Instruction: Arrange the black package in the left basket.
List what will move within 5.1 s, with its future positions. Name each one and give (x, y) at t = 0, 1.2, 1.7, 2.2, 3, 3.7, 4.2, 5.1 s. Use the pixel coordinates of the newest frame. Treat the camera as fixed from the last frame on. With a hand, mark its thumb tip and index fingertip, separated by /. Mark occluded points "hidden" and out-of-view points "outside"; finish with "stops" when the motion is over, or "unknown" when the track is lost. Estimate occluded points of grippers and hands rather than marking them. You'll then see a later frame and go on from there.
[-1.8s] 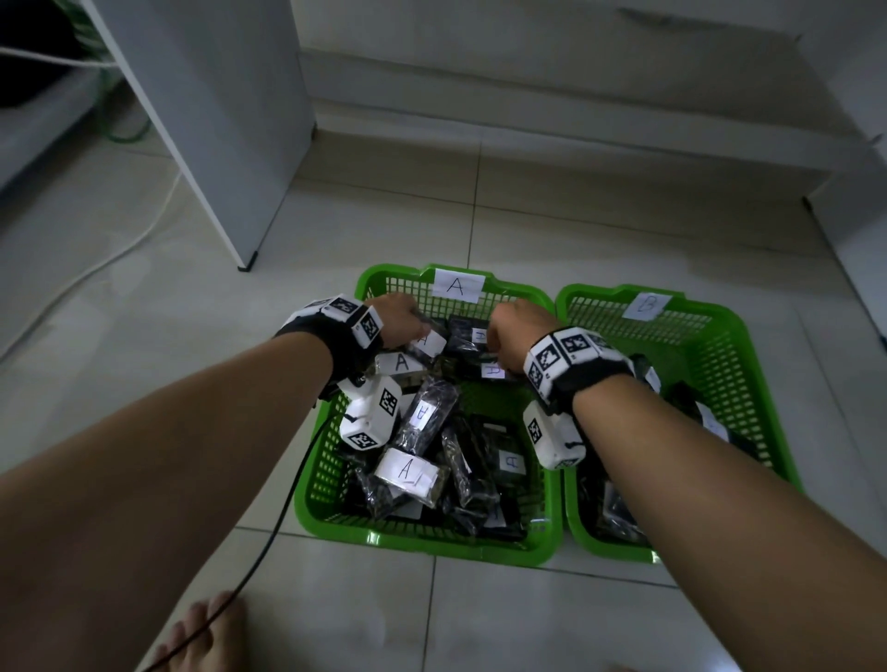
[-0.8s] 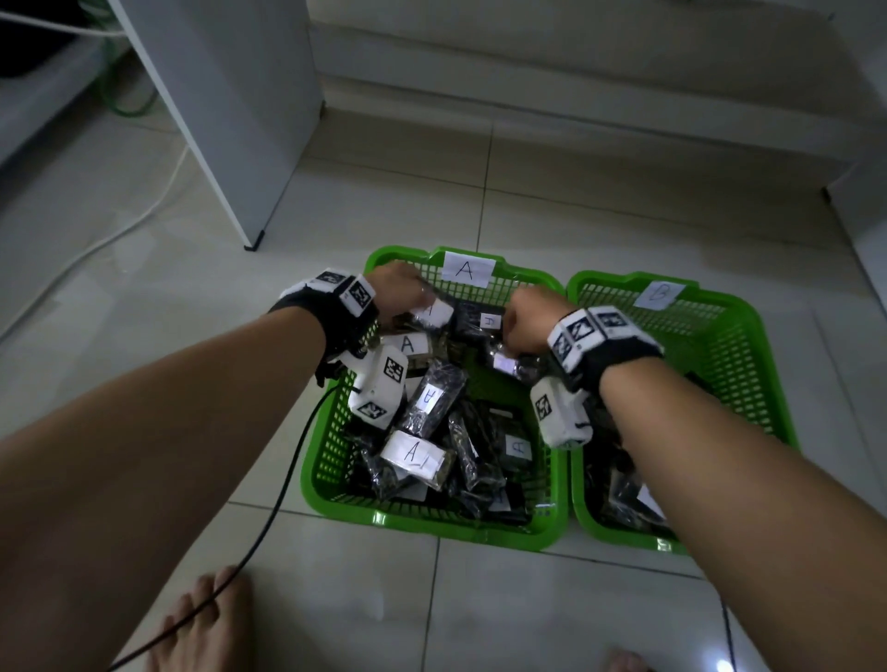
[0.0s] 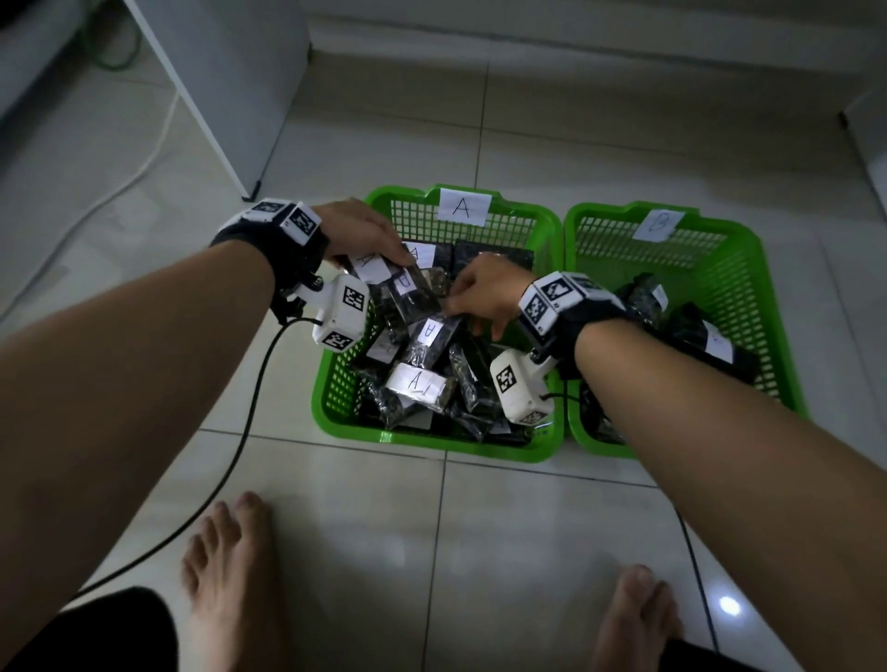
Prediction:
black package with wide A label: (419, 385) (415, 408) (412, 425) stops
black package with small label: (409, 290) (394, 256) (376, 246) (392, 294) (414, 362) stops
black package with striped A label: (370, 267) (364, 238) (343, 231) (415, 280) stops
black package with blue A label: (431, 335) (431, 335) (385, 348) (497, 233) (496, 290) (486, 291) (493, 285) hidden
brownish-black package with A label: hidden (414, 284) hidden hidden (427, 273) (427, 264) (466, 227) (481, 275)
left hand: (415, 260)/(404, 258) (393, 206)/(380, 221) (366, 196)/(356, 218) (451, 284)/(420, 298) (427, 299)/(411, 274) (428, 291)/(413, 273) (476, 259)/(471, 216) (442, 300)/(430, 276)
right hand: (446, 314)/(459, 315) (432, 376)/(431, 373) (401, 364)/(385, 334) (489, 264)/(520, 241) (510, 272)/(514, 262) (505, 284)/(503, 267) (480, 234)/(480, 215) (498, 315)/(499, 276)

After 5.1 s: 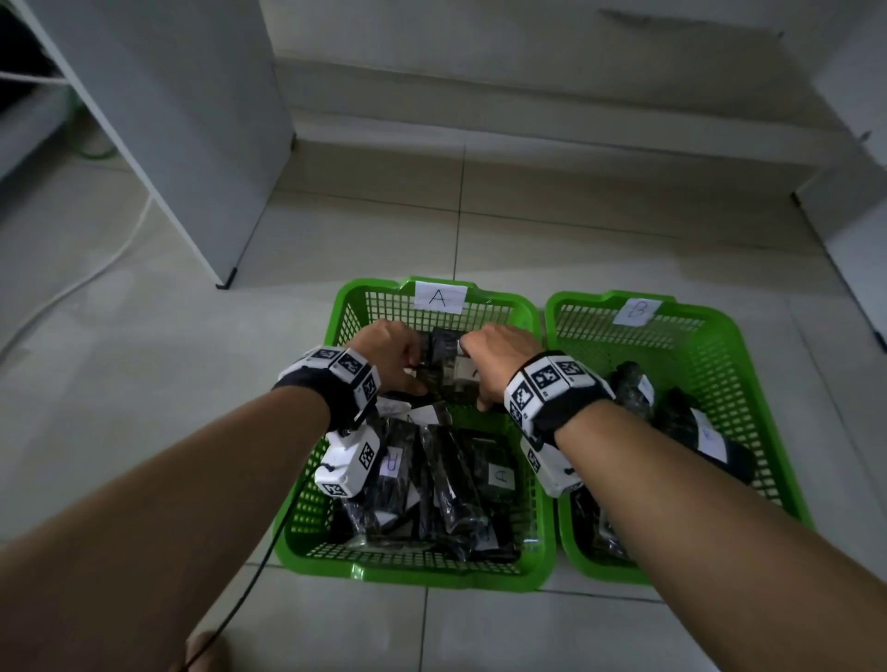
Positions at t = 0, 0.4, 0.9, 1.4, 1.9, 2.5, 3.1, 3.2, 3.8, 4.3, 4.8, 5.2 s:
black package with small label: (392, 464) (392, 464) (392, 464) (395, 449) (396, 379) (397, 298) (400, 304) (403, 306) (410, 325) (396, 327) (400, 331) (389, 331)
long shiny black package: (453, 481) (453, 481) (453, 481) (459, 438) (463, 321) (470, 320) (456, 339) (457, 339) (459, 343) (452, 337) (435, 334) (453, 340)
left hand: (421, 393)/(409, 367) (420, 394)/(402, 369) (404, 416)/(394, 400) (397, 429)/(394, 406) (415, 300)/(407, 320) (433, 310)/(406, 310) (414, 318)/(412, 305) (408, 318)/(415, 297) (397, 323)/(411, 302) (386, 337)/(387, 316) (379, 341)/(369, 334) (370, 378)/(357, 380)
right hand: (481, 411)/(480, 368) (478, 408)/(475, 367) (452, 375)/(466, 372) (445, 409)/(438, 396) (489, 328)/(495, 292) (478, 338)/(498, 322) (470, 359)/(480, 345) (473, 360)/(483, 347) (424, 346)/(421, 319) (436, 359)/(463, 334) (442, 338)/(449, 336) (425, 430)/(409, 425)

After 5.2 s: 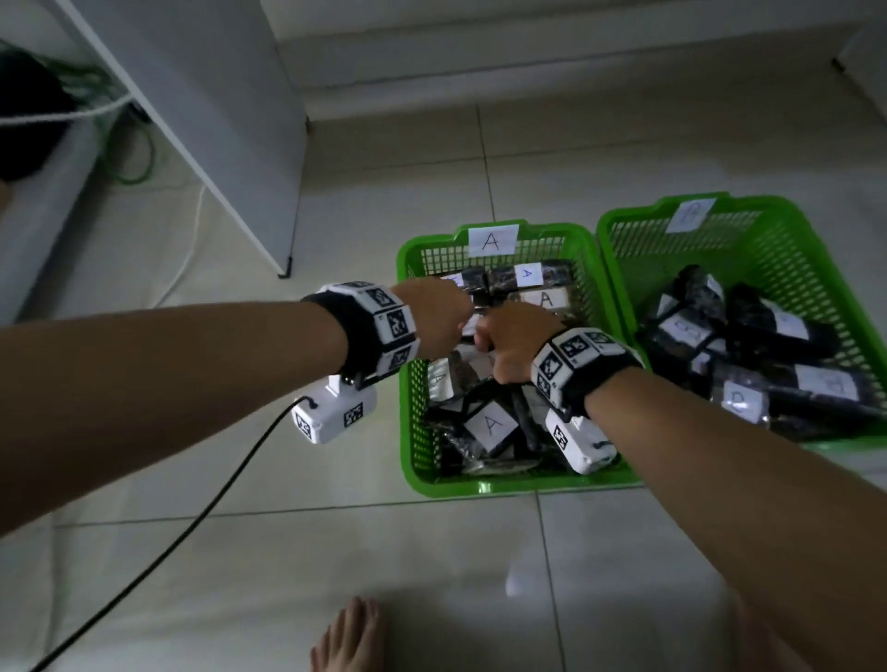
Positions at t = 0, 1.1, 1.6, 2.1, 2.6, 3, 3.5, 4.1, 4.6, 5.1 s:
black package with A label: (491, 355) (487, 331) (458, 301) stops
black package with A label: hidden (450, 301) (404, 246) (423, 261) (509, 256) (561, 235) (449, 275) (447, 280) stops
black package with red A label: (442, 380) (442, 380) (442, 380) (442, 380) (442, 380) (442, 380) (442, 380) (442, 380) (446, 407) (442, 333)
left hand: (450, 325)/(438, 330) (451, 335)/(467, 274) (420, 268)/(416, 229) (429, 294)/(438, 238) (495, 255)/(498, 234) (448, 286)/(460, 299) (401, 247)/(419, 262) (442, 325)/(436, 324) (428, 398)/(467, 401) (444, 335)/(446, 319)
right hand: (508, 363)/(492, 363) (499, 354)/(505, 329) (467, 317)/(473, 289) (467, 282)/(458, 282) (519, 273)/(525, 247) (553, 250)/(569, 245) (459, 289)/(466, 276) (471, 312)/(482, 311) (515, 374)/(499, 368) (486, 370)/(480, 355)

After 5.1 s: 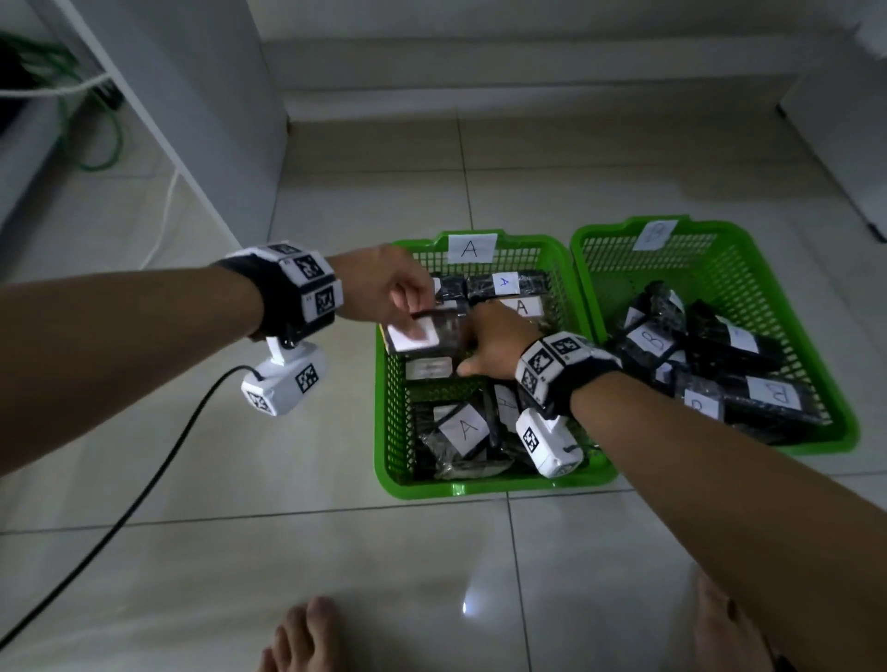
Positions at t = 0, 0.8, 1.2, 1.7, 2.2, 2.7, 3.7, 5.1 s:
black package with red A label: (421, 333) (407, 264) (419, 234) (437, 241) (446, 254) (446, 258) (506, 250) (504, 271)
black package with faint label: (430, 367) (436, 384) (450, 319) (546, 255) (523, 250) (515, 270) hidden (456, 265)
left hand: (422, 336)/(425, 320) (400, 248)/(414, 248) (405, 255)/(422, 226) (429, 268)/(431, 232) (439, 274)/(441, 239) (436, 281)/(441, 246) (436, 262)/(460, 229) (442, 278)/(439, 258)
right hand: (462, 373)/(456, 358) (461, 394)/(452, 369) (477, 326)/(467, 301) (549, 249)/(542, 229) (522, 271)/(518, 239) (525, 285)/(519, 265) (500, 272)/(511, 249) (529, 277)/(521, 264)

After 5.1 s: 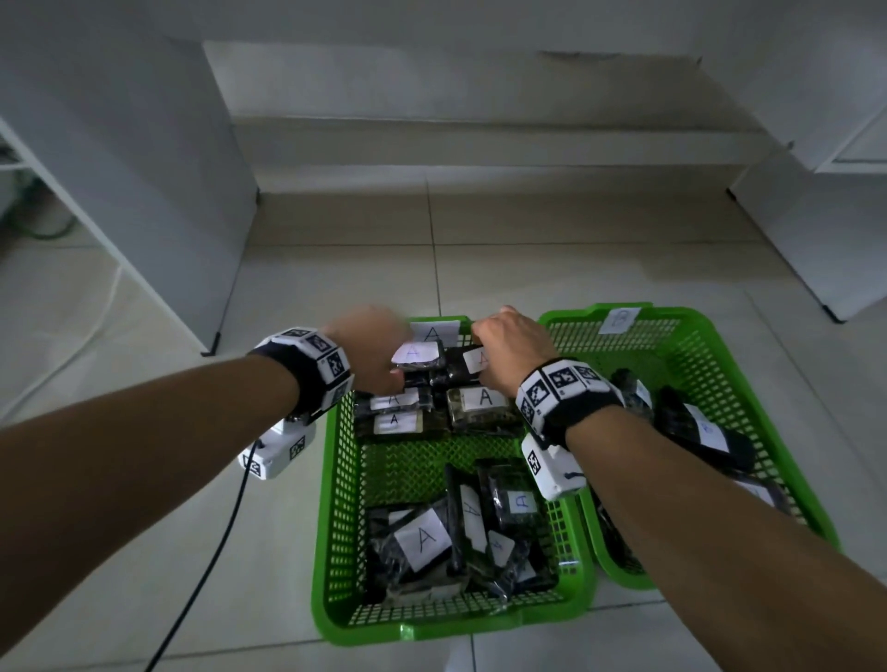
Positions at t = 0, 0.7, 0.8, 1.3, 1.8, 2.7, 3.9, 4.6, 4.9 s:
black package with large square A label: (421, 539) (421, 539) (421, 539) (421, 539) (421, 539) (421, 539) (401, 537) (496, 434) (492, 410)
black package with faint label: (417, 355) (419, 365) (421, 363) (419, 368) stops
long black package with A label: (470, 518) (470, 518) (470, 518) (470, 518) (470, 518) (416, 465) (402, 465) (413, 470) (405, 467)
left hand: (402, 369)/(401, 345) (442, 375)/(418, 343) (447, 376)/(422, 342) (422, 392)/(409, 367) (425, 487)/(464, 466) (392, 478)/(394, 441) (387, 475)/(369, 439) (391, 476)/(450, 458) (418, 400)/(415, 405)
right hand: (493, 367)/(485, 354) (488, 368)/(484, 356) (492, 368)/(488, 360) (497, 372)/(481, 360) (527, 472)/(498, 457) (441, 487)/(449, 453) (406, 544)/(439, 498) (516, 441)/(517, 421) (510, 419)/(515, 397)

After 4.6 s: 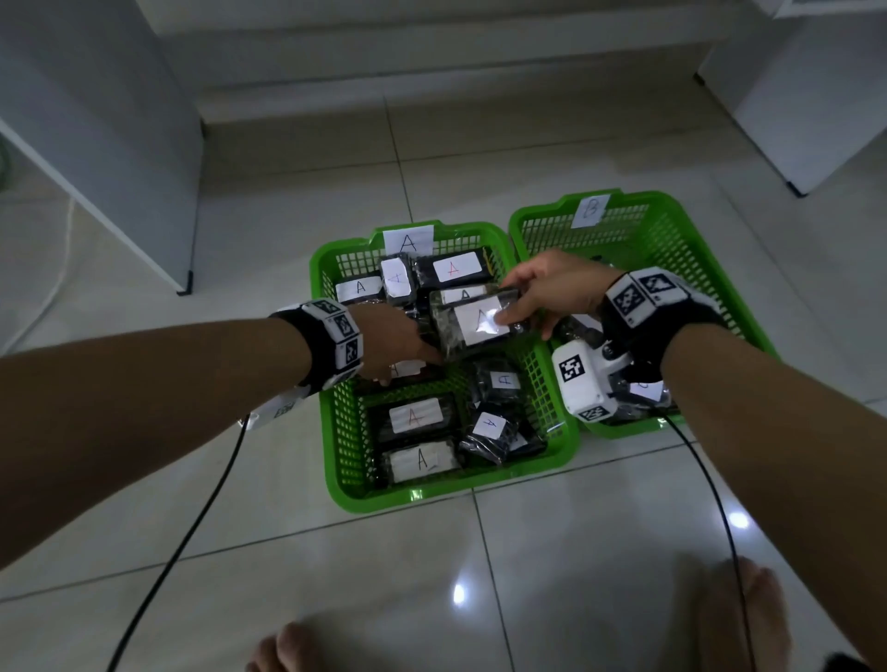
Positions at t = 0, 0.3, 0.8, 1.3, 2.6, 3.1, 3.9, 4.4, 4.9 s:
black package with large square A label: (478, 320) (472, 299) (391, 357) stops
small black package with blue A label: (499, 380) (499, 380) (499, 380) (499, 380) (414, 313) (402, 306) (446, 306) (482, 328) hidden
left hand: (385, 379)/(439, 357) (400, 301)/(398, 307) (385, 392)/(395, 337) (379, 397)/(384, 336) (408, 339)/(404, 318) (397, 335)/(391, 313) (447, 339)/(445, 315) (409, 313)/(414, 284) (402, 328)/(410, 299)
right hand: (498, 324)/(497, 309) (490, 305)/(494, 288) (403, 365)/(429, 355) (486, 324)/(470, 320) (493, 376)/(479, 358) (472, 353)/(471, 348) (446, 352)/(451, 314) (495, 361)/(483, 323) (499, 348)/(478, 326)

